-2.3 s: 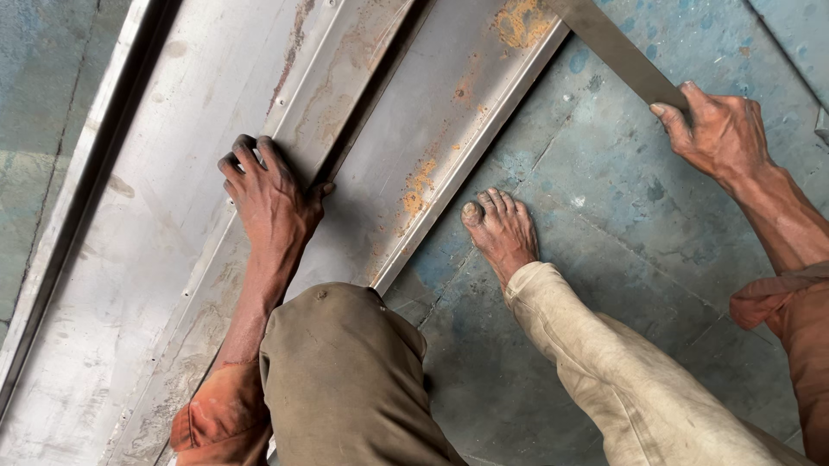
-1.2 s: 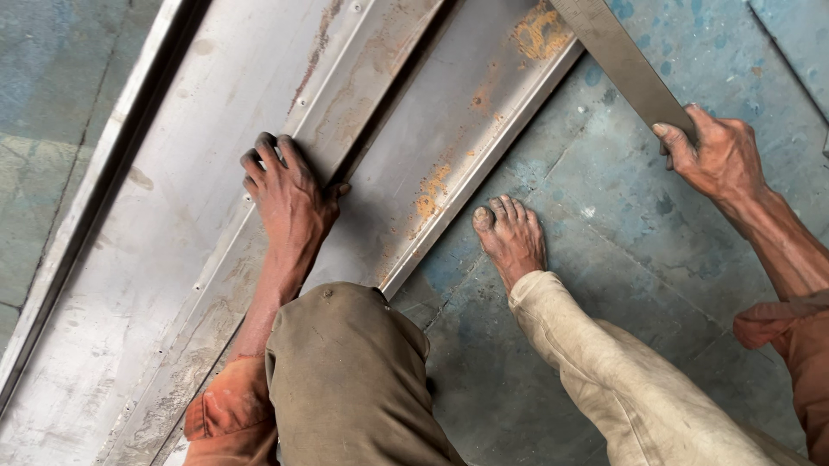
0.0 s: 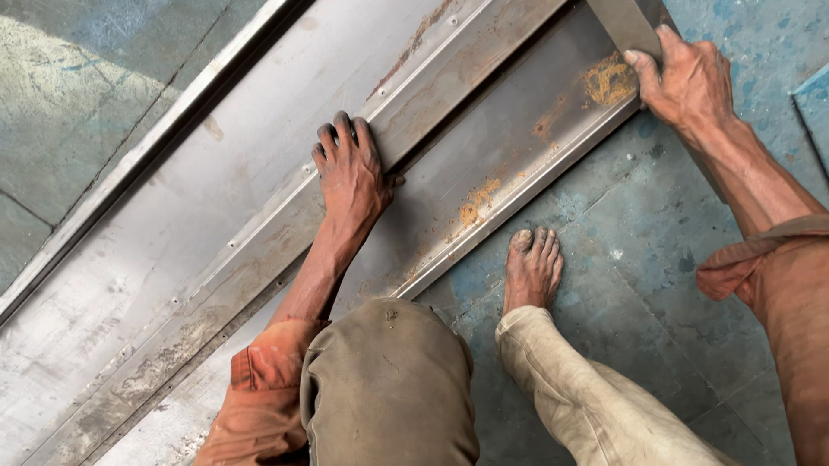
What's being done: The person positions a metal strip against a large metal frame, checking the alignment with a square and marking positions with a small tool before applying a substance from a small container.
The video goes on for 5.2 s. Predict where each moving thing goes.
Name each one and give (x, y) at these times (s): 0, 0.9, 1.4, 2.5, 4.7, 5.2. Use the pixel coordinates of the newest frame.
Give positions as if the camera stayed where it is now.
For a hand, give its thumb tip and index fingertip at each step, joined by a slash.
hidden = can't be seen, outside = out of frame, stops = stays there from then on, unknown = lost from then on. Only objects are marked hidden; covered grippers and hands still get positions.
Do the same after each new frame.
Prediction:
steel try square: (641, 45) (40, 455) outside outside hidden hidden
long metal channel strip: (350, 175) (187, 441) (192, 328) (164, 351) (265, 304) (286, 290)
left hand: (401, 182)/(357, 124) outside/(112, 408) outside outside unknown
right hand: (633, 61)/(653, 47) outside/(10, 463) (175, 377)/(117, 398) (178, 383)/(125, 390) (383, 207)/(314, 153) (384, 206)/(316, 152)

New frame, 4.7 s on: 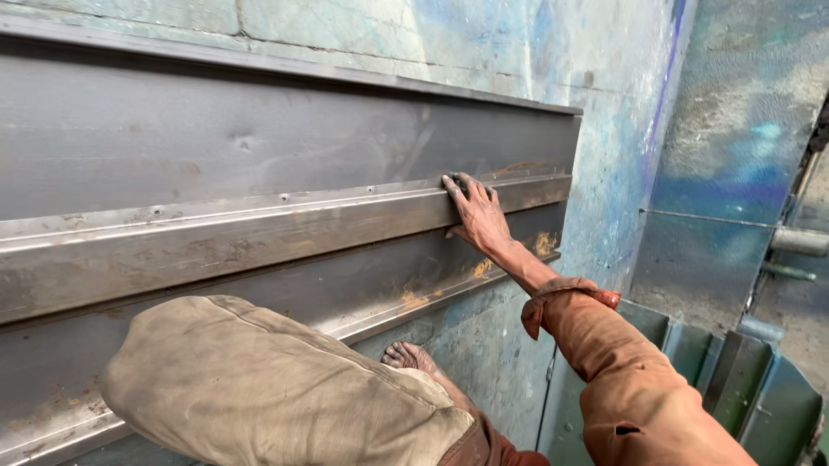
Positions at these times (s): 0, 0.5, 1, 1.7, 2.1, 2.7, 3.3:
long metal channel strip: (194, 249) (229, 247) (255, 247) (247, 237) (235, 232) (240, 229) (242, 227)
right hand: (452, 238)/(448, 177) (453, 237)/(448, 177) (452, 236)/(445, 186) (235, 263)/(150, 254) (242, 260)/(157, 253) (242, 268)/(163, 252) (246, 269)/(165, 249)

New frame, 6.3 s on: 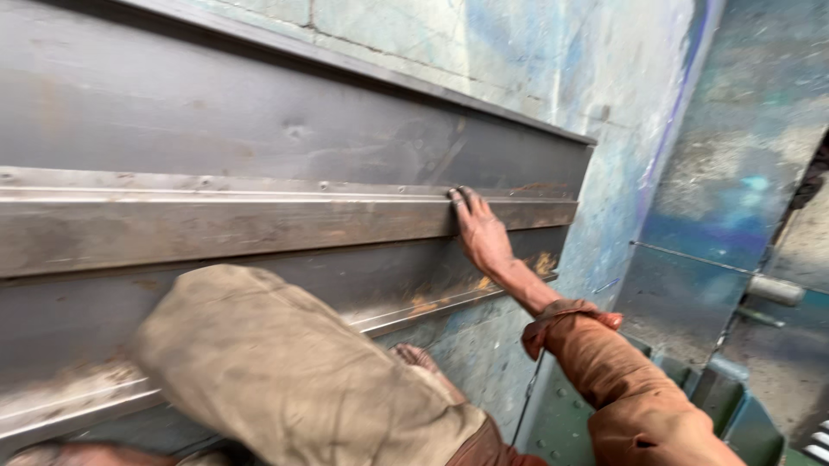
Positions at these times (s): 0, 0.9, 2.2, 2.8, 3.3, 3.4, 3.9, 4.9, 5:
long metal channel strip: (259, 225) (272, 214) (276, 214) (278, 213) (273, 214) (247, 238) (249, 230) (285, 214) (284, 213)
left hand: (55, 169)/(39, 75) outside outside outside outside outside outside outside outside
right hand: (475, 223)/(460, 188) (316, 238)/(251, 217) (317, 234)/(250, 215) (317, 236)/(254, 215) (311, 240)/(252, 206) (310, 242)/(257, 191) (306, 252)/(269, 184) (306, 246)/(275, 180) (304, 248)/(275, 181)

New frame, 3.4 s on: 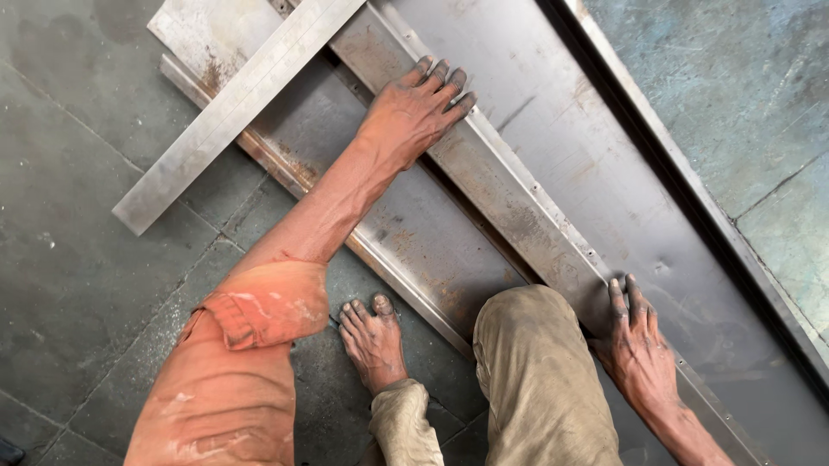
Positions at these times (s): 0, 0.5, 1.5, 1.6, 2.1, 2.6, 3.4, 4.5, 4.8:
steel try square: (266, 75) (266, 75) (291, 40) (291, 41) (291, 44) (213, 126) (178, 161) (168, 167) (167, 165)
left hand: (422, 125)/(469, 91) (418, 133)/(466, 96) (299, 65)/(269, 47) (300, 63)/(272, 45) (301, 65)/(275, 30) (219, 156)/(186, 149) (189, 182)/(156, 176) (188, 176)/(154, 168) (190, 175)/(155, 167)
right hand: (596, 339)/(606, 281) (584, 341)/(615, 283) (585, 338)/(616, 284) (582, 337)/(616, 284) (580, 338)/(617, 284) (598, 338)/(621, 281) (622, 328)/(627, 282) (471, 210)/(512, 139) (471, 208)/(511, 139)

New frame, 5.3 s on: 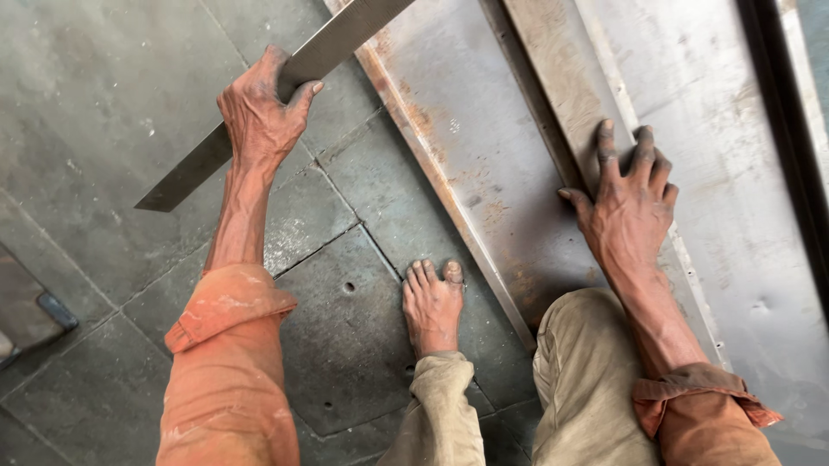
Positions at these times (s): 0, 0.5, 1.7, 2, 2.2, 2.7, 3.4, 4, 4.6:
steel try square: (311, 62) outside (272, 11) (277, 53) (278, 47) (277, 45) outside outside outside
long metal channel strip: (680, 317) (690, 321) (682, 314) (676, 311) (677, 309) (675, 310) outside (693, 433) (732, 434)
left hand: (322, 81)/(291, 62) outside (283, 37)/(254, 20) (278, 75)/(249, 56) (286, 72)/(256, 53) (282, 71)/(252, 53) outside (695, 465)/outside (698, 448)/(740, 459)
right hand: (566, 195)/(607, 125) (572, 192)/(604, 129) (564, 198)/(603, 130) (568, 195)/(610, 127) (568, 194)/(609, 125) (568, 191)/(611, 122) outside outside outside

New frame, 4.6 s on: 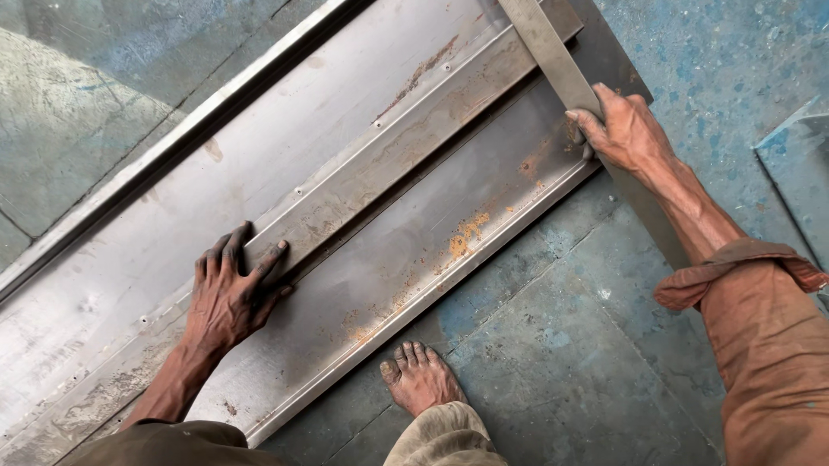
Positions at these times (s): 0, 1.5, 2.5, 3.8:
steel try square: (573, 88) (645, 181) (644, 200) hidden
long metal channel strip: (233, 287) (261, 266) (271, 253) (249, 281)
left hand: (285, 287)/(285, 244) (295, 291)/(283, 225) (292, 284)/(280, 220) outside
right hand: (571, 116)/(584, 110) (663, 232)/(668, 228) (659, 257)/(669, 248) (351, 293)/(347, 266)

